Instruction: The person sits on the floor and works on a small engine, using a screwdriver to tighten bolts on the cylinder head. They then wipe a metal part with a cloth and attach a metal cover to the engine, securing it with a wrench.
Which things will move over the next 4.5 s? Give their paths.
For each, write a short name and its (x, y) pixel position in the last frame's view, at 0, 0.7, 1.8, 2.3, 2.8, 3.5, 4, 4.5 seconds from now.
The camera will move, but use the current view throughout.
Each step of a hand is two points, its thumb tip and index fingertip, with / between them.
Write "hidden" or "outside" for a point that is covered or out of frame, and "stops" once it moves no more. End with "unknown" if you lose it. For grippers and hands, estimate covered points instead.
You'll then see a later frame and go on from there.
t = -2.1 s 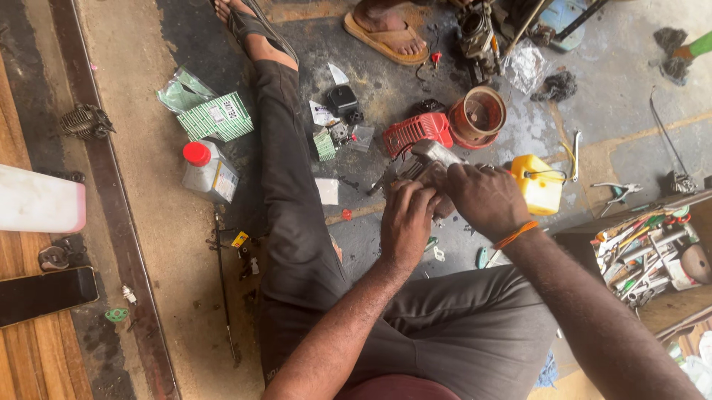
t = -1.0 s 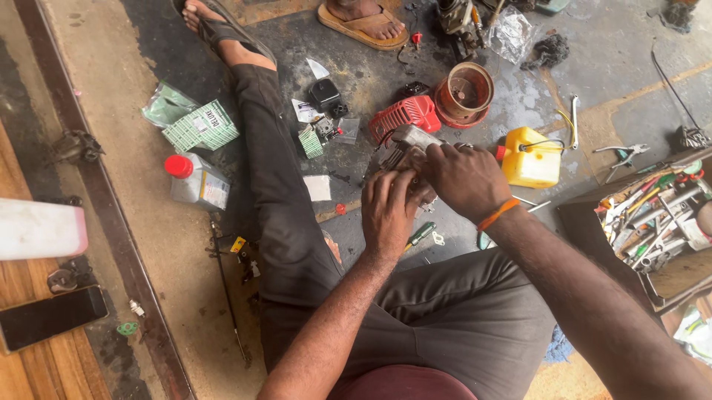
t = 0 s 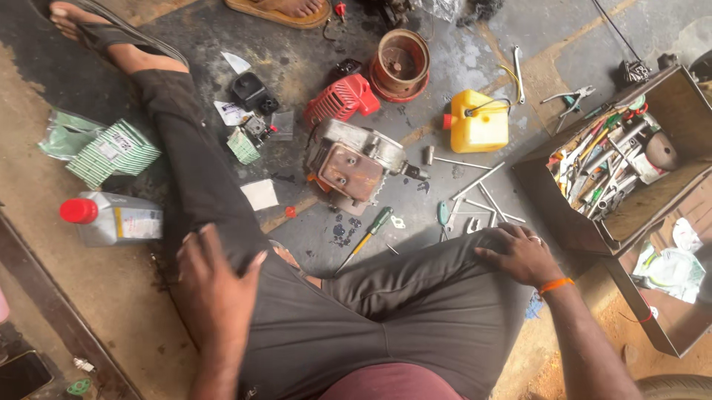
teal T-handle screwdriver: hidden (527, 269) (467, 208) (390, 185) (384, 180) (392, 190) (396, 188) (391, 192)
small metal engine with rusty muffler: (354, 164) (354, 164) (367, 155) (369, 148) (354, 150) (361, 149) (371, 153) (364, 156)
left hand: (263, 256)/(206, 229) (253, 280)/(171, 259) (358, 196)/(341, 172) (364, 178)/(355, 165) (374, 186)/(361, 169) (371, 186)/(372, 166) stops
right hand: (479, 254)/(486, 230) (550, 252)/(556, 249) (498, 225)/(500, 205) (416, 199)/(411, 176) (383, 190)/(373, 151) (394, 187)/(383, 142) (394, 193)/(389, 155) (401, 199)/(385, 147)

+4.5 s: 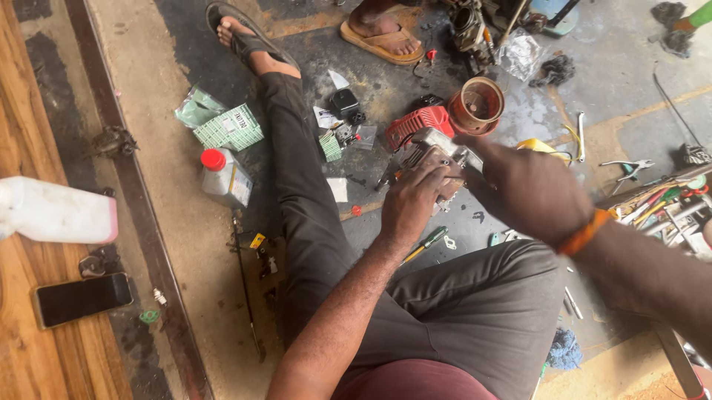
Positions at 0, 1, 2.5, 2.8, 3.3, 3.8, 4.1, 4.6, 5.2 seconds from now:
teal T-handle screwdriver: (465, 179) (466, 182) (464, 187) (460, 188) (454, 188) (459, 186) (462, 184) (452, 182) (446, 177)
left hand: (438, 182)/(443, 165) (438, 183)/(438, 167) (436, 184)/(433, 173) (431, 183)/(428, 171) (430, 181)/(427, 170) (432, 182)/(429, 171) (431, 179)/(427, 171) stops
right hand: (473, 185)/(466, 142) (485, 190)/(458, 141) (463, 179)/(459, 160) (464, 192)/(456, 155) (465, 178)/(474, 134) (476, 202)/(455, 147) (460, 199)/(456, 134) (463, 185)/(458, 149) (462, 193)/(451, 150)

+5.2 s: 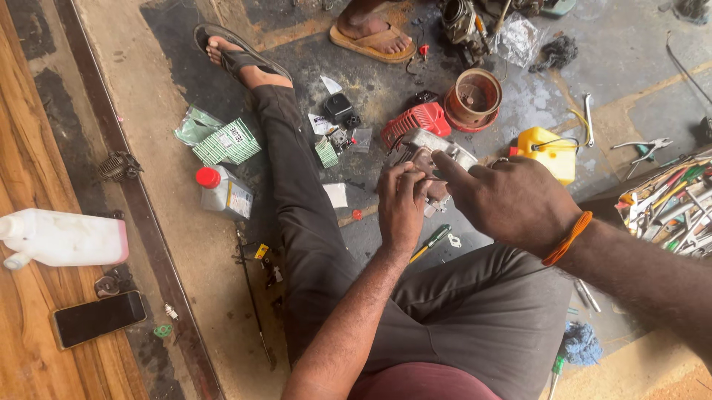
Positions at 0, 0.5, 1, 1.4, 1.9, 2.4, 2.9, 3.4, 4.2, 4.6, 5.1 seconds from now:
teal T-handle screwdriver: (441, 181) (450, 177) (461, 164) (464, 164) (466, 160) (464, 169) (463, 167) (465, 171) (471, 174) (473, 170) (469, 163)
left hand: (428, 181)/(420, 173) (394, 79)/(367, 25) (431, 176)/(436, 158) (430, 173)/(433, 159) (431, 171)/(434, 156) (432, 171)/(435, 158) (449, 173)/(441, 154) (433, 172)/(440, 156) (442, 169)/(439, 152) (447, 169)/(439, 157) (443, 168)/(438, 163)
right hand: (457, 196)/(445, 153) (466, 190)/(466, 164) (480, 177)/(487, 157) (481, 182)/(488, 159) (487, 179)/(492, 156) (510, 185)/(469, 168) (464, 154)/(461, 139) (470, 169)/(474, 134) (466, 173)/(466, 142) (481, 176)/(487, 115) (472, 178)/(478, 135)

